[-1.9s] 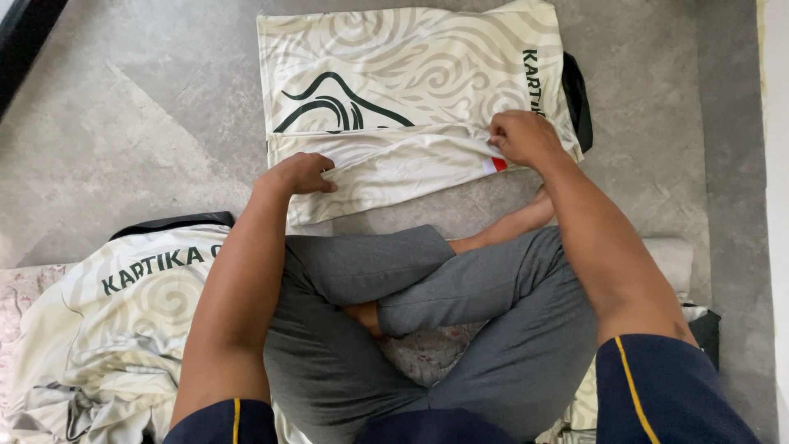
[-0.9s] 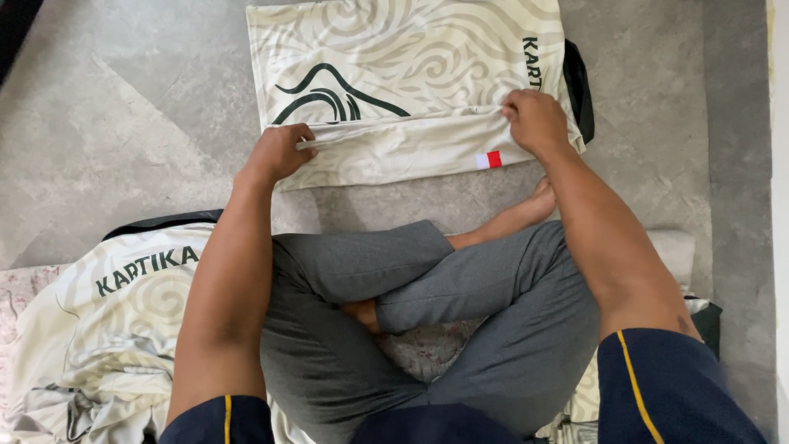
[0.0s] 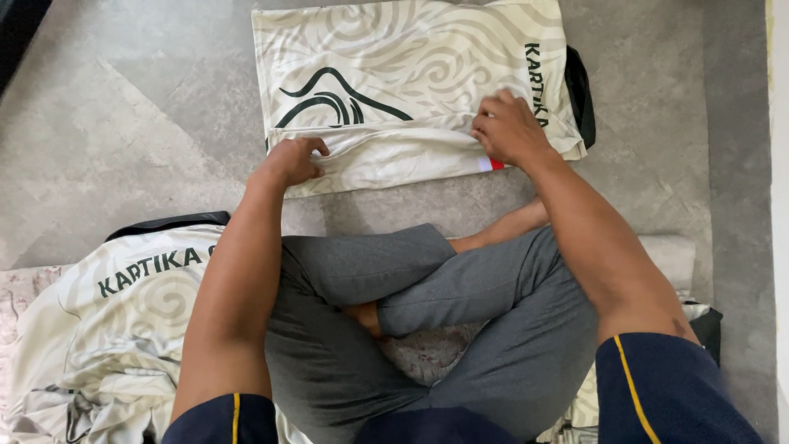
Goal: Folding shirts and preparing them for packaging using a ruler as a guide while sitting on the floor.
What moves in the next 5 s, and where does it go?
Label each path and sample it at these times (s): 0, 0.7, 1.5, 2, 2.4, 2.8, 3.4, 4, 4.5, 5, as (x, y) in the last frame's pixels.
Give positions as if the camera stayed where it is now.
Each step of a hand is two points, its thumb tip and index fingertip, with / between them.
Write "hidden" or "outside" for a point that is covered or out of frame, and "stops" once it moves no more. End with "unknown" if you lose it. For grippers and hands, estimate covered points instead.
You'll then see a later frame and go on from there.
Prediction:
left hand: (321, 175)/(323, 158) (319, 169)/(320, 151) (305, 146)/(306, 134) (297, 150)/(297, 138) (293, 141)/(289, 124) (292, 148)/(281, 132) (280, 147)/(270, 141) (281, 158)/(260, 139) (282, 168)/(263, 176) (276, 182)/(259, 178)
right hand: (474, 133)/(480, 132) (492, 113)/(485, 108) (504, 107)/(498, 96) (499, 137)/(505, 121) (511, 124)/(517, 104) (519, 129)/(524, 109) (565, 148)/(563, 125) (579, 141)/(580, 132) (586, 135)/(602, 136) (587, 156)/(593, 156)

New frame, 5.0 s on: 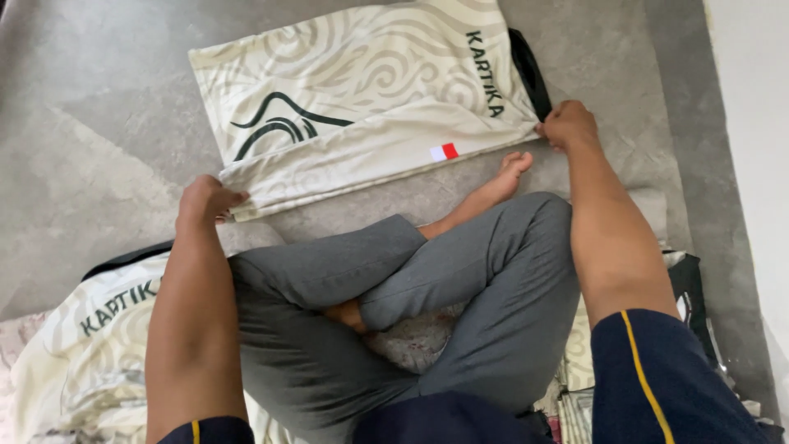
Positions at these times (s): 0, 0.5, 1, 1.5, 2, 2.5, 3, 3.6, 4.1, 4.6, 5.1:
cream patterned long-sleeve shirt with dark collar: (370, 105) (369, 108) (371, 105) (369, 106) (368, 104) (373, 110) (380, 124) (377, 111) (376, 91) (383, 92) (382, 98)
left hand: (240, 198)/(223, 197) (249, 176)/(238, 158) (248, 173)/(246, 166) (243, 173)/(241, 165) (243, 175)/(218, 156) (245, 198)/(224, 191) (256, 219)/(223, 197) (235, 99)/(201, 73) (192, 45)/(185, 36) (199, 45)/(189, 43) (196, 33)/(186, 30)
right hand: (544, 130)/(551, 130) (498, 133)/(497, 119) (492, 110)/(492, 111) (485, 119)/(485, 113) (497, 110)/(502, 102) (525, 138)/(528, 131) (536, 142)/(535, 142) (546, 32)/(540, 20) (532, 21)/(519, 3) (540, 35)/(535, 26) (553, 0)/outside

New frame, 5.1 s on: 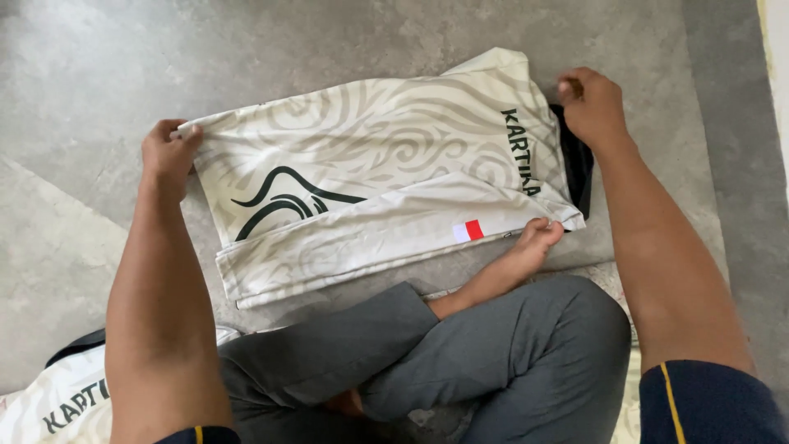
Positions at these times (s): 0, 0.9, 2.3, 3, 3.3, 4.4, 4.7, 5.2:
cream patterned long-sleeve shirt with dark collar: (390, 178) (379, 183) (389, 202) (389, 197) (383, 202) (389, 197) (388, 197) (378, 202)
left hand: (196, 131)/(186, 126) (167, 143)/(169, 145) (241, 219)/(236, 210) (244, 226)/(228, 189) (241, 232)/(243, 207) (258, 227)/(253, 201) (249, 218)/(251, 202) (240, 212)/(234, 197)
right hand: (569, 92)/(563, 83) (534, 45)/(506, 59) (485, 131)/(500, 113) (456, 148)/(458, 124) (493, 120)/(484, 114) (443, 173)/(438, 165) (443, 232)/(437, 223) (502, 135)/(511, 106)

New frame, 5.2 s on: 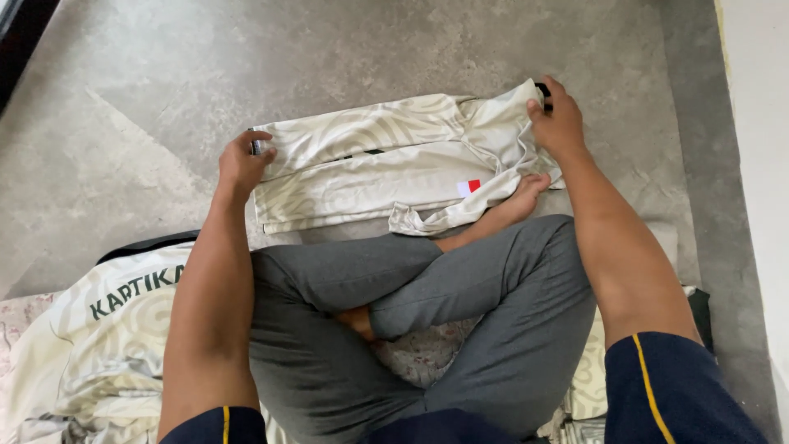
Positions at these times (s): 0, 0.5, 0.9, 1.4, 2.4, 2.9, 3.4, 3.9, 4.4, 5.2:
left hand: (273, 155)/(269, 140) (251, 141)/(248, 122) (257, 136)/(256, 122) (253, 140)/(253, 123) (260, 152)/(234, 127) (253, 161)/(258, 146) (249, 173)/(250, 154) (247, 145)/(242, 121) (240, 133)/(235, 130) (306, 176)/(304, 163)
right hand: (534, 106)/(546, 79) (552, 116)/(557, 85) (548, 112)/(552, 86) (573, 101)/(569, 80) (559, 108)/(573, 66) (545, 132)/(535, 115) (558, 129)/(554, 117) (568, 97)/(557, 77) (565, 92)/(557, 83) (477, 158)/(479, 147)

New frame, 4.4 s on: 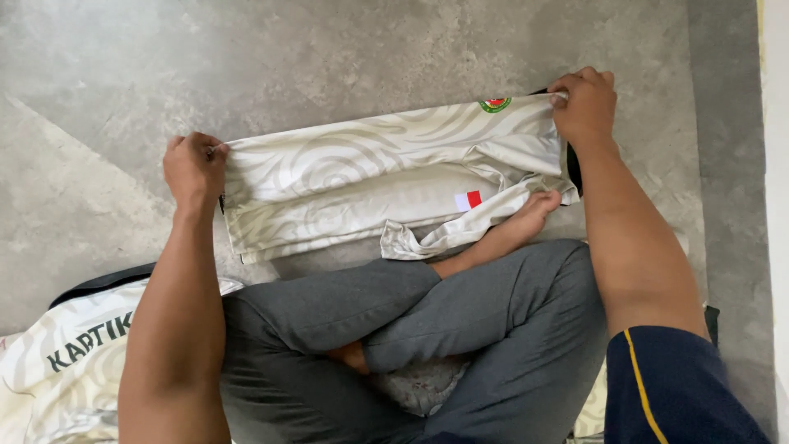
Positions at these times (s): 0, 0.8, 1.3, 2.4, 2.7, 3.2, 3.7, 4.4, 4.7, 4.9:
cream patterned long-sleeve shirt with dark collar: (401, 173) (408, 171) (408, 170) (407, 170) (413, 165) (410, 160) (412, 158) (363, 151) stops
left hand: (220, 152)/(215, 150) (293, 192)/(290, 179) (288, 190)/(290, 187) (228, 160)/(212, 154) (254, 184)/(234, 175) (262, 185)/(245, 176) (250, 178)/(252, 181) (295, 176)/(288, 158) (418, 246)/(419, 211) (401, 229)/(409, 215)
right hand: (561, 100)/(553, 91) (471, 171)/(473, 160) (475, 187)/(475, 186) (479, 145)/(501, 105) (481, 148)/(501, 116) (473, 148)/(478, 135) (461, 167)/(465, 161) (499, 127)/(481, 115) (508, 139)/(486, 113) (508, 138)/(488, 110)

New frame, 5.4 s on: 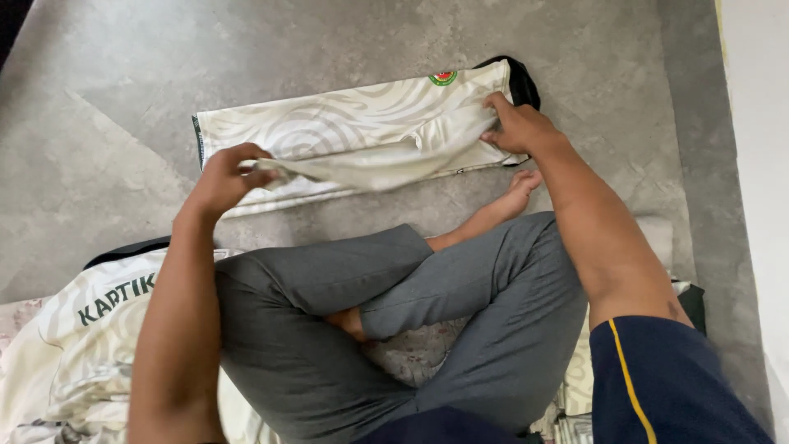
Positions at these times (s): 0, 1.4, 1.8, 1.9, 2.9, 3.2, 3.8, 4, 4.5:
cream patterned long-sleeve shirt with dark collar: (366, 138) (369, 140) (370, 144) (370, 146) (367, 147) (366, 145) (418, 133) stops
left hand: (271, 179)/(271, 166) (262, 178)/(258, 164) (233, 148)/(220, 140) (233, 148)/(217, 141) (189, 147)/(138, 121) (210, 157)/(154, 133) (272, 174)/(234, 130) (281, 176)/(248, 127) (279, 181)/(243, 145)
right hand: (486, 136)/(489, 108) (476, 131)/(479, 127) (477, 106)/(476, 102) (474, 101)/(474, 94) (496, 87)/(501, 85) (465, 97)/(474, 81) (442, 148)/(448, 126) (436, 148)/(443, 121) (445, 134)/(439, 117)

